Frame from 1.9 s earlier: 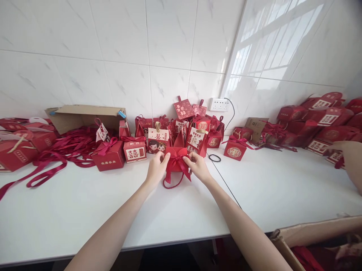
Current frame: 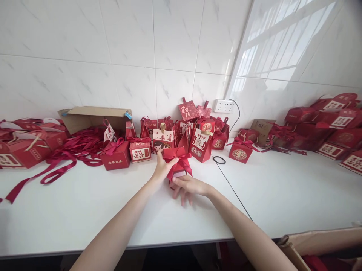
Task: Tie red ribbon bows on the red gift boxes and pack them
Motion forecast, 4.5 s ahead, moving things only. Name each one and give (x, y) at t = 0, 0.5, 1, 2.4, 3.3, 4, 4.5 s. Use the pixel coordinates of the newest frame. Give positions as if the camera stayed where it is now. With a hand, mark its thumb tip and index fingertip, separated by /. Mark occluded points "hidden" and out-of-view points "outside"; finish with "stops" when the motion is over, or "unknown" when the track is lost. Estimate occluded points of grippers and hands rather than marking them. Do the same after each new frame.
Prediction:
right hand: (170, 179)/(171, 190) (172, 168)/(167, 177) (166, 177)/(170, 182) (163, 179)/(167, 189) (163, 189)/(167, 198) (188, 174)/(197, 179) (186, 159)/(190, 161)

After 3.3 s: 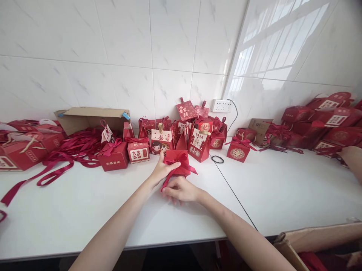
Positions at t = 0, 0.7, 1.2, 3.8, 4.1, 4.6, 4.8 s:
right hand: (162, 190)/(166, 198) (186, 173)/(195, 179) (184, 158)/(189, 161) (190, 158)/(191, 162) (192, 156)/(191, 156) (179, 176)/(188, 146) (178, 173)/(188, 143)

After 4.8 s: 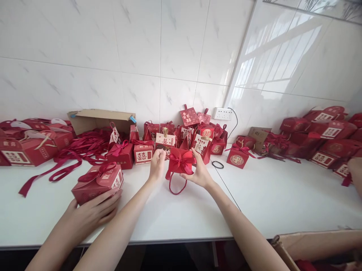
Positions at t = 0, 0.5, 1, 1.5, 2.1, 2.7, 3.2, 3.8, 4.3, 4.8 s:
red gift box with ribbon bow and rope handle: (180, 162) (179, 181) (190, 207) (193, 200) (192, 207) (193, 211) (194, 210) (247, 214) outside outside
left hand: (164, 150)/(166, 155) (164, 172)/(162, 168) (184, 192)/(183, 192) (187, 195)/(188, 195) (179, 186)/(173, 187) (178, 191)/(173, 202) (177, 188)/(172, 200) (244, 240)/(252, 243) unknown
right hand: (181, 175)/(191, 147) (183, 194)/(181, 154) (181, 250)/(195, 223) (184, 227)/(191, 239) (195, 174)/(208, 187) (203, 193)/(212, 202) (209, 194)/(211, 201) (244, 238)/(268, 198) unknown

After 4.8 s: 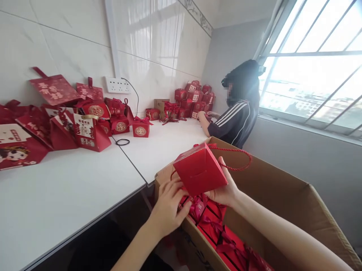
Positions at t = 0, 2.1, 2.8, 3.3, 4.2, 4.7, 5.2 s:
left hand: (184, 196)/(186, 195) (221, 202)/(225, 185) (228, 219)/(223, 191) (156, 165)/(156, 164) (212, 205)/(203, 212) (171, 195)/(176, 176) (115, 183)/(121, 163)

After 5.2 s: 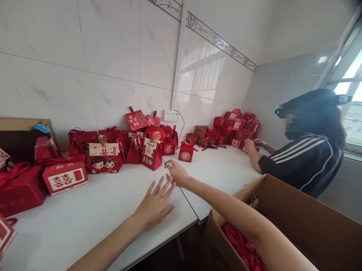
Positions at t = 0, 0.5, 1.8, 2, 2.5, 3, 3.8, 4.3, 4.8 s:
red gift box with round gold emblem and bow: (186, 153) (186, 153) (171, 180) (164, 189) (162, 192) stops
left hand: (172, 206)/(178, 186) (155, 202)/(164, 192) (149, 189)/(152, 182) (142, 181)/(147, 177) (151, 182)/(148, 189) (151, 188)/(149, 194) (150, 194)/(147, 198) (151, 195)/(148, 200) (146, 190)/(144, 195)
right hand: (166, 174)/(164, 169) (183, 154)/(193, 148) (172, 183)/(185, 168) (170, 190)/(176, 177) (174, 178)/(177, 190) (175, 187)/(179, 198) (173, 196)/(179, 203) (177, 192)/(179, 201) (168, 166)/(174, 174)

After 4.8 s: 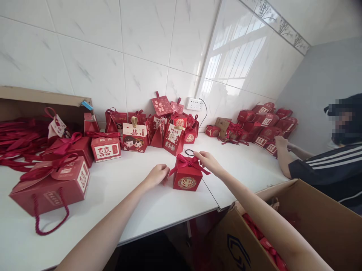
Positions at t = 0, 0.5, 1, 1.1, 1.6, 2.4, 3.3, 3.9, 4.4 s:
red gift box with round gold emblem and bow: (187, 175) (179, 179) (181, 181) (181, 181) (189, 172) (244, 174) (280, 194) (295, 206) (348, 235)
left hand: (170, 170)/(168, 174) (170, 155)/(164, 166) (172, 162)/(165, 169) (172, 161)/(166, 169) (178, 160)/(175, 166) (189, 152)/(186, 159) (178, 168)/(175, 172) (209, 170)/(205, 169) (348, 263)/outside
right hand: (193, 152)/(197, 160) (184, 158)/(189, 166) (189, 164)/(191, 171) (192, 164)/(192, 167) (191, 186)/(194, 154) (258, 190)/(268, 160) (307, 192)/(263, 191) (284, 222)/(328, 194) (319, 254)/outside

